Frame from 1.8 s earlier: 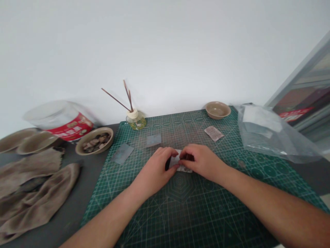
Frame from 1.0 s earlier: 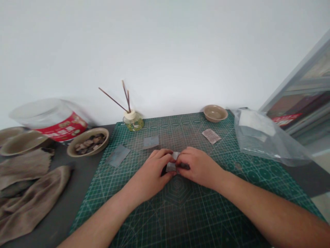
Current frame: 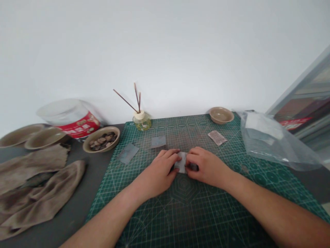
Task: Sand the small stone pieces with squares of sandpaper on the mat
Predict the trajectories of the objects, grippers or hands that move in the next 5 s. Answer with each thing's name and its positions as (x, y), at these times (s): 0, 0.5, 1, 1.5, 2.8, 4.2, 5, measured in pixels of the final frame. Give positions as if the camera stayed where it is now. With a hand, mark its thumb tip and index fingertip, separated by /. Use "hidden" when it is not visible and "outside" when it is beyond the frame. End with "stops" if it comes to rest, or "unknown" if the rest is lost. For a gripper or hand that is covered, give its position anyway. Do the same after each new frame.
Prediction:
whitish worn sandpaper square: (181, 163) (181, 163) (180, 162) (197, 136) stops
grey sandpaper square: (159, 141) (159, 141) (159, 141) (159, 141) (154, 141) (187, 150) (186, 153)
small brown stone piece: (186, 164) (183, 161) (182, 161) (181, 161) hidden (178, 155) (179, 156)
left hand: (175, 168)/(184, 163) (176, 169)/(184, 163) (176, 167)/(184, 161) (179, 166)/(183, 166) (185, 224)/(192, 213) (181, 159)/(179, 159) (180, 161)/(181, 160)
right hand: (188, 169)/(188, 167) (186, 167)/(185, 166) (186, 169)/(186, 167) (182, 166)/(184, 156) (162, 144)/(159, 140) (186, 154)/(190, 144) (183, 153)/(182, 157)

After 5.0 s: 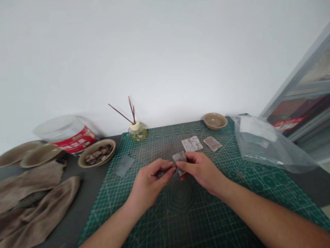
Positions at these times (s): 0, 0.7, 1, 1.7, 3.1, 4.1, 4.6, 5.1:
grey sandpaper square: (180, 163) (180, 164) (180, 164) (185, 154) (179, 166) (177, 169) (186, 157) (179, 160)
left hand: (175, 172)/(176, 170) (175, 173)/(176, 172) (175, 173)/(174, 172) (176, 172)/(175, 167) (169, 170)/(173, 174) (168, 171)/(172, 174) (172, 167)/(170, 166) (173, 169)/(170, 166)
right hand: (176, 164)/(176, 167) (176, 164)/(176, 168) (176, 164)/(176, 168) (182, 153)/(183, 156) (175, 165)/(175, 169) (175, 168)/(174, 171) (182, 158)/(184, 147) (175, 170)/(180, 153)

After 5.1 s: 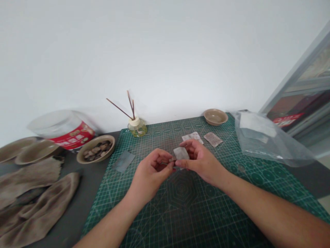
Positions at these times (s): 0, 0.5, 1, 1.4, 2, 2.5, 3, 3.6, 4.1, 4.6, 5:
grey sandpaper square: (181, 154) (185, 153) (177, 164) (177, 164) (175, 167) (177, 165) (175, 164) (178, 154) (186, 156) (184, 159) (179, 163)
right hand: (177, 164)/(181, 148) (179, 162)/(183, 155) (181, 168)/(170, 157) (183, 166)/(169, 156) (183, 168)/(168, 155) (185, 168)/(168, 153) (183, 168)/(168, 153) (184, 163)/(174, 149) (184, 163)/(182, 160) (182, 167)/(177, 162) (182, 167)/(169, 157)

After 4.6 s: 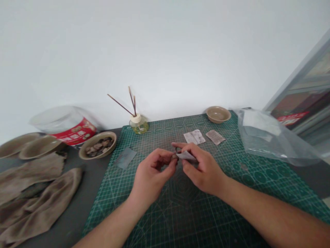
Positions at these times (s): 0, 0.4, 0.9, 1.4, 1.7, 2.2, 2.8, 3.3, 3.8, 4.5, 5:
grey sandpaper square: (186, 156) (181, 160) (178, 164) (184, 157) (180, 168) (177, 170) (180, 169) (181, 166) (184, 161) (183, 169) (180, 159)
small brown stone piece: (175, 156) (173, 156) (172, 156) (171, 153) (171, 154) (171, 156) (171, 158) (170, 156) (170, 157) (170, 159) (161, 148)
left hand: (176, 162)/(174, 161) (174, 162)/(173, 163) (173, 161)/(173, 164) (173, 159)/(172, 160) (174, 164)/(171, 167) (176, 163)/(175, 167) (174, 163)/(173, 166) (172, 162)/(171, 165) (174, 162)/(169, 162) (173, 164)/(169, 166) (165, 153)/(159, 150)
right hand: (184, 164)/(179, 159) (184, 164)/(171, 154) (184, 168)/(170, 155) (188, 163)/(176, 147) (184, 170)/(170, 157) (186, 170)/(171, 153) (186, 170)/(172, 155) (187, 171)/(172, 155) (187, 166)/(175, 150) (184, 173)/(172, 154) (180, 163)/(179, 150)

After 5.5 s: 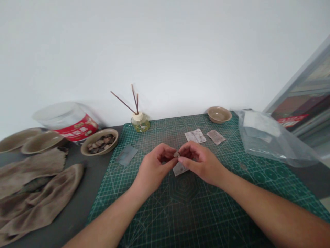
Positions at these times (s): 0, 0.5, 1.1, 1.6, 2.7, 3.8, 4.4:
small brown stone piece: (176, 155) (183, 159) (180, 161) (179, 159) (183, 155) (181, 156) (181, 159)
left hand: (179, 159)/(176, 155) (177, 171)/(182, 162) (179, 175)/(180, 164) (181, 177)/(180, 162) (180, 170)/(178, 157) stops
right hand: (180, 160)/(179, 156) (186, 168)/(184, 163) (183, 168)/(180, 167) (184, 168)/(180, 168) (185, 165)/(185, 166) (185, 164)/(183, 165) (185, 168)/(185, 169)

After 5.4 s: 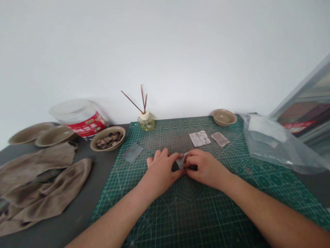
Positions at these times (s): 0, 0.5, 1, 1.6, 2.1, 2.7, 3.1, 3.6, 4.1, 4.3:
grey sandpaper square: (182, 163) (183, 163) (183, 162) (182, 164) (183, 162) (186, 162) (174, 143) (177, 144) stops
small brown stone piece: (185, 159) (185, 156) (188, 161) (184, 156) (187, 161) (199, 140) (202, 136) (200, 138) (195, 147) (195, 147)
left hand: (182, 170)/(181, 158) (184, 171)/(181, 158) (184, 171)/(182, 158) (184, 171)/(182, 158) (185, 172)/(182, 159) (184, 173)/(178, 161) (171, 153)/(169, 145) (163, 155)/(166, 146) (142, 160)/(134, 145) (134, 154)/(131, 146)
right hand: (188, 167)/(187, 169) (188, 162)/(188, 165) (190, 166)/(190, 167) (189, 165)/(188, 166) (190, 169)/(189, 170) (199, 143)/(199, 140) (202, 138)/(203, 136) (201, 141)/(202, 138) (195, 150)/(195, 145) (195, 150)/(195, 145)

